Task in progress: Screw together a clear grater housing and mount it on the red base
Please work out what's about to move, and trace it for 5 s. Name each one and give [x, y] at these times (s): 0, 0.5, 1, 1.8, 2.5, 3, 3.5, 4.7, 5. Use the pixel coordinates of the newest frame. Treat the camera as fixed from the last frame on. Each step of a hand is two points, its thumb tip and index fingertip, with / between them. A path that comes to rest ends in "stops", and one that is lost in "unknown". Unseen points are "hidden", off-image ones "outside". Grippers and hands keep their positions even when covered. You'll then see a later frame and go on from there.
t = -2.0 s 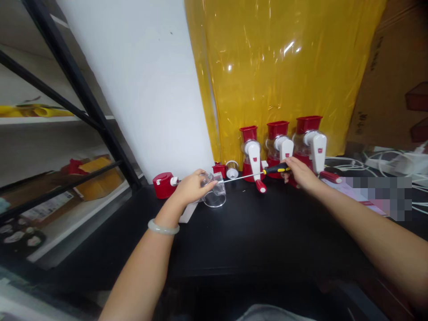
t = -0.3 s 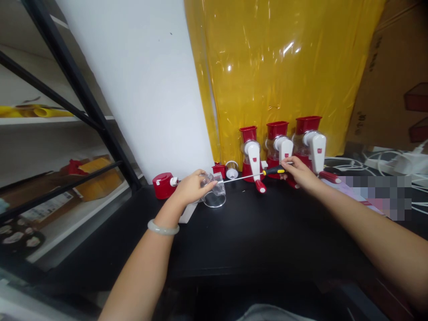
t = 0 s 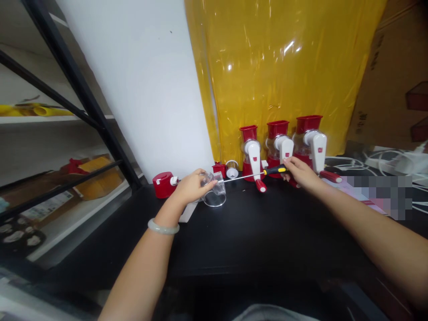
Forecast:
right hand: [280, 160]/[283, 167] [284, 167]/[283, 163] [280, 159]/[284, 166] [283, 165]/[282, 164] [280, 160]/[285, 170] [281, 161]/[280, 172] [283, 166]/[278, 164] [284, 174]/[277, 165] [278, 174]/[283, 165]

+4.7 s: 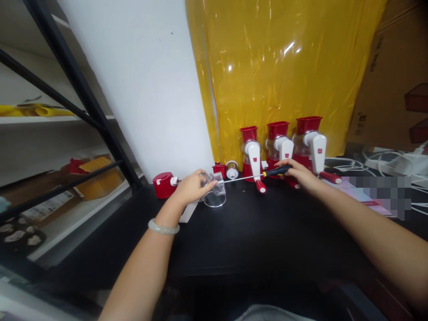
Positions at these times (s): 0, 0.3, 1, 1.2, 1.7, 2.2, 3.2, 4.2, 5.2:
right hand: [284, 174]/[277, 166] [278, 175]/[283, 166] [275, 178]/[275, 169] [276, 172]/[275, 167] [280, 162]/[280, 172] [284, 171]/[280, 165] [279, 164]/[283, 166] [281, 160]/[284, 164] [283, 165]/[278, 167]

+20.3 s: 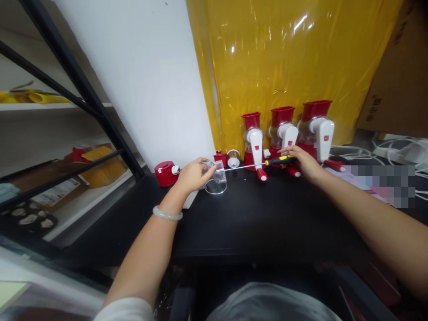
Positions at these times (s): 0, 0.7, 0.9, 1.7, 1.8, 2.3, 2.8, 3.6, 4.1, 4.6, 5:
black and yellow screwdriver: [263, 164] [263, 164] [263, 163] [263, 163] [263, 163] [262, 163] [263, 163] [263, 162] [263, 162] [271, 159] [278, 160]
left hand: [216, 167]/[208, 178] [216, 167]/[209, 178] [216, 167]/[209, 178] [216, 167]/[208, 178] [216, 167]/[208, 178] [217, 167]/[208, 178] [217, 167]/[208, 178] [217, 166]/[208, 178] [216, 167]/[208, 178] [217, 170]/[206, 170] [215, 164]/[211, 156]

